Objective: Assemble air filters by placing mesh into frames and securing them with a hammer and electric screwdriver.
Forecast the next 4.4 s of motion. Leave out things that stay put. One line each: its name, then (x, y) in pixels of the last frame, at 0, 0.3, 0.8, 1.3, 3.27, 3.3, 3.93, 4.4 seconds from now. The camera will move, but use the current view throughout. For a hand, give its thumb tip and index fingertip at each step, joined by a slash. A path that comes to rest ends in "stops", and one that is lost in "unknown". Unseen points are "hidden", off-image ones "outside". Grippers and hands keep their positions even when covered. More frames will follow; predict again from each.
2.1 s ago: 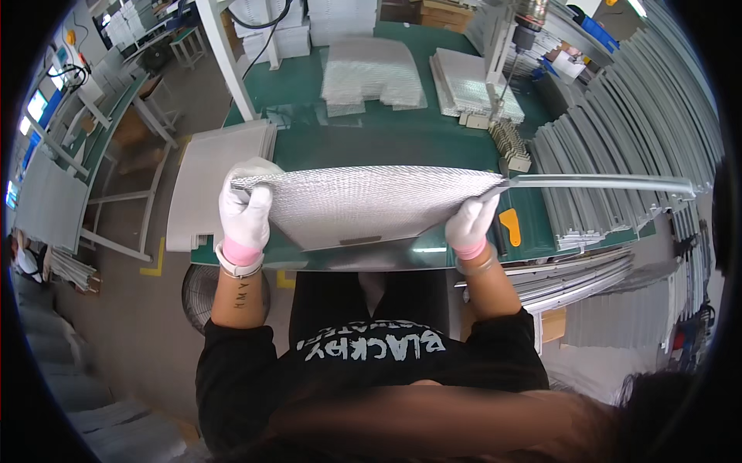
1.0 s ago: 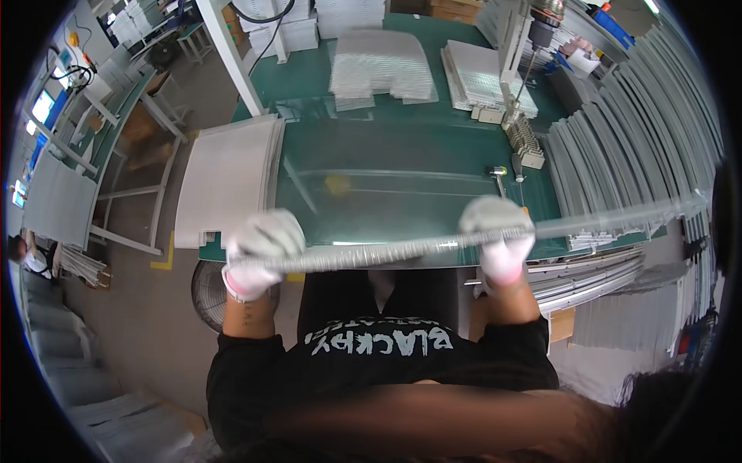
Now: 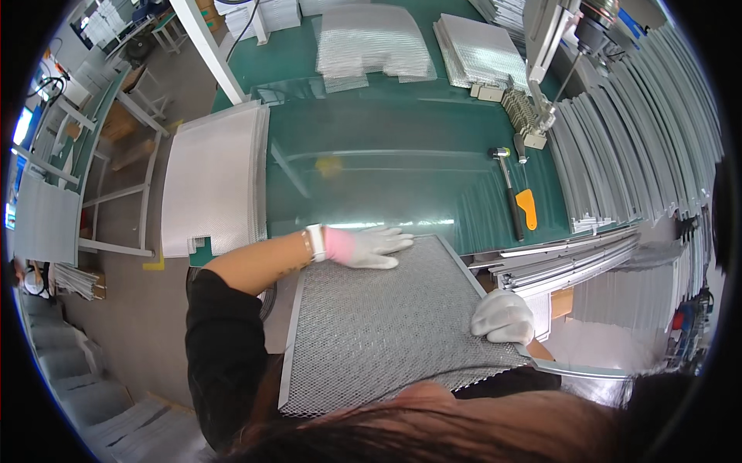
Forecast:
aluminium-framed mesh filter: (388, 322) (389, 312) (391, 239) (381, 202) (343, 215) (346, 215) (341, 188) (367, 167)
small hammer with black handle: (509, 192) (509, 192) (509, 192) hidden hidden hidden (504, 175) (661, 224)
left hand: (394, 264)/(410, 239) (389, 245)/(401, 247) (294, 260)/(287, 253) (279, 197)/(274, 188) (260, 163)/(235, 134) (261, 162)/(239, 134) (477, 187)/(491, 183) (488, 187)/(464, 168)
right hand: (492, 349)/(487, 339) (500, 333)/(493, 318) (490, 214)/(485, 210) (484, 174)/(525, 116) (441, 187)/(383, 159) (441, 189)/(387, 159) (501, 193)/(511, 181) (612, 255)/(640, 213)

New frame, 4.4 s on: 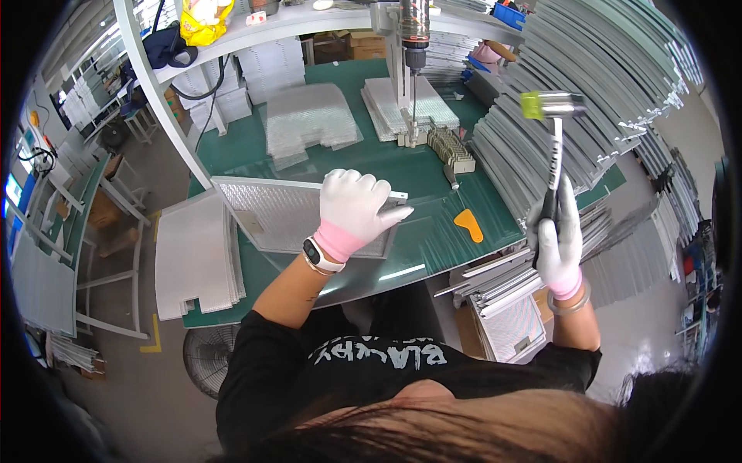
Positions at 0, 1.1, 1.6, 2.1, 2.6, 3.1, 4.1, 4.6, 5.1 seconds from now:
aluminium-framed mesh filter: (304, 218) (309, 201) (308, 193) (311, 190) (297, 187) (308, 194) (328, 281) (393, 317) (397, 321)
small hammer with black handle: (554, 171) (422, 229) stops
orange electric screwdriver with screw feeder: (415, 23) (415, 23) (440, 46) (410, 70) (402, 83) (402, 61) (416, 79) (427, 130) (418, 148)
left hand: (403, 211)/(378, 201) (411, 202)/(390, 205) (415, 191)/(402, 190) (415, 196)/(402, 195) (413, 203)/(404, 198) (409, 203)/(401, 184) (306, 267)/(294, 251) (380, 307)/(367, 300) (389, 310)/(388, 294)
right hand: (532, 224)/(544, 177) (430, 135)/(453, 97) (454, 17)/(449, 8) (416, 61)/(388, 28) (416, 71)/(368, 51) (418, 67)/(366, 40) (427, 58)/(402, 37) (441, 111)/(414, 94) (433, 140)/(400, 95)

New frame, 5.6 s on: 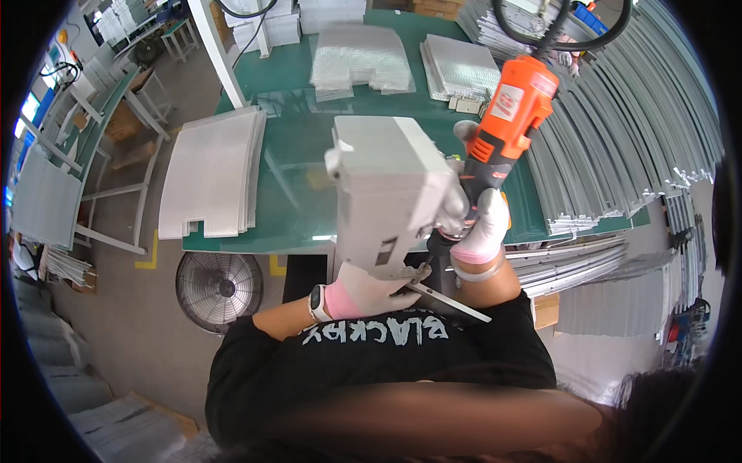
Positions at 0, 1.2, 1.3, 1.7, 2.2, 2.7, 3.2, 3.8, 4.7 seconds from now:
aluminium-framed mesh filter: (423, 294) (417, 278) (431, 280) (465, 252) (468, 260) (485, 273) (507, 346) (506, 324) hidden
orange electric screwdriver with screw feeder: (489, 168) outside stops
notched mesh sheet: (206, 172) (206, 172) (206, 172) (206, 172) (206, 172) (213, 168) (212, 158) (344, 177) (359, 177)
left hand: (418, 290)/(426, 271) (436, 252)/(431, 228) (431, 235)/(430, 211) (238, 207)/(205, 199) (240, 206)/(212, 201) (232, 201)/(213, 202) (196, 184)/(186, 184) (351, 239)/(337, 222) (311, 89)/(302, 88)
right hand: (490, 195)/(449, 125) (477, 245)/(471, 184) (489, 250)/(487, 201) (542, 269)/(552, 246) (541, 282)/(551, 262) (540, 304)/(546, 290) (519, 390)/(524, 389) (518, 335)/(527, 336) (398, 49)/(409, 29)

